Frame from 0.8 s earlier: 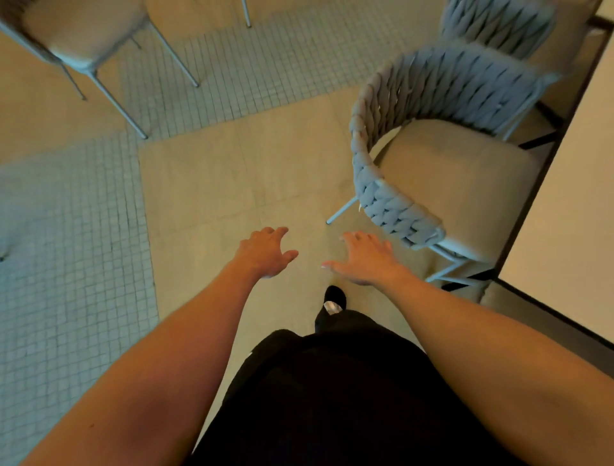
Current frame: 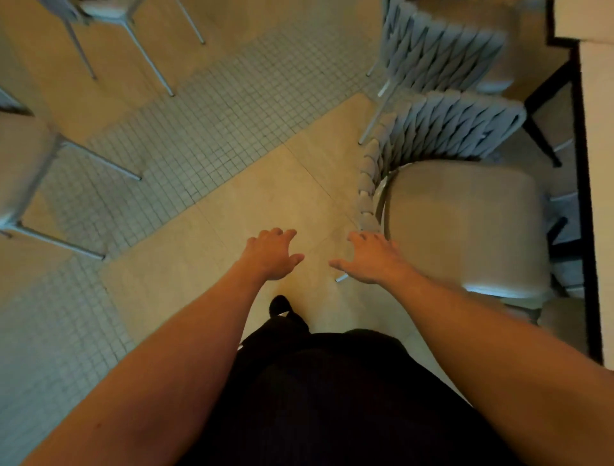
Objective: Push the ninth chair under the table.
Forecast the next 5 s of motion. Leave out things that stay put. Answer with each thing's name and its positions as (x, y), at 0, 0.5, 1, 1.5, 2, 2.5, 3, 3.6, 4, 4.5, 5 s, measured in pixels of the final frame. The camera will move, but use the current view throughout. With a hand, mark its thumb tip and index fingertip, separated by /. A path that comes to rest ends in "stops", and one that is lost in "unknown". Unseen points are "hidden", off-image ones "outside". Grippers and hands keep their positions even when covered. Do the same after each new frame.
left hand: (302, 253)/(293, 228) (288, 186)/(290, 165) (331, 133)/(338, 117) (367, 137)/(382, 127) (366, 154)/(388, 151) (382, 167)/(394, 163) (382, 173)/(394, 168) (402, 163)/(413, 160) (422, 128)/(428, 125) (408, 67)/(412, 60) (388, 1)/outside
right hand: (329, 259)/(349, 238) (317, 195)/(344, 185) (353, 148)/(382, 150) (375, 148)/(399, 167) (368, 160)/(383, 183) (382, 171)/(389, 196) (382, 178)/(386, 202) (393, 170)/(405, 196) (412, 150)/(433, 169) (410, 85)/(438, 94) (395, 18)/(424, 18)

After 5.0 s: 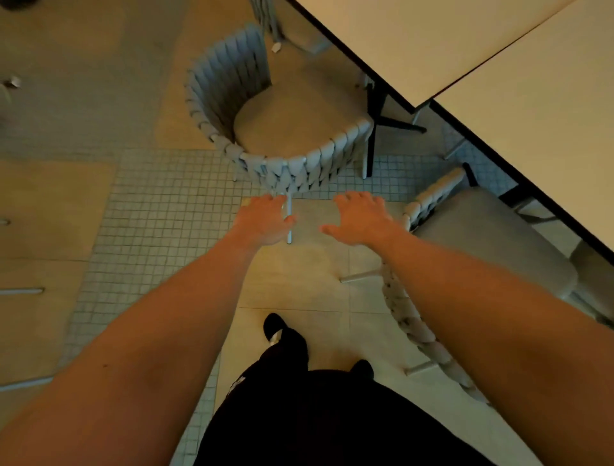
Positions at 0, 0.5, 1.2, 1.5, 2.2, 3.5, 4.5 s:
gray woven-back chair: (288, 117) (288, 117) (288, 117) (288, 117) (288, 129) (323, 131) (332, 131)
left hand: (297, 214)/(283, 195) (245, 179)/(234, 166) (236, 126)/(227, 122) (234, 117)/(230, 112) (208, 120)/(220, 119) (245, 124)/(251, 128) (254, 139)/(265, 132)
right hand: (321, 226)/(336, 196) (262, 184)/(280, 161) (249, 133)/(270, 125) (241, 125)/(265, 123) (215, 124)/(243, 135) (245, 130)/(267, 148) (260, 135)/(285, 150)

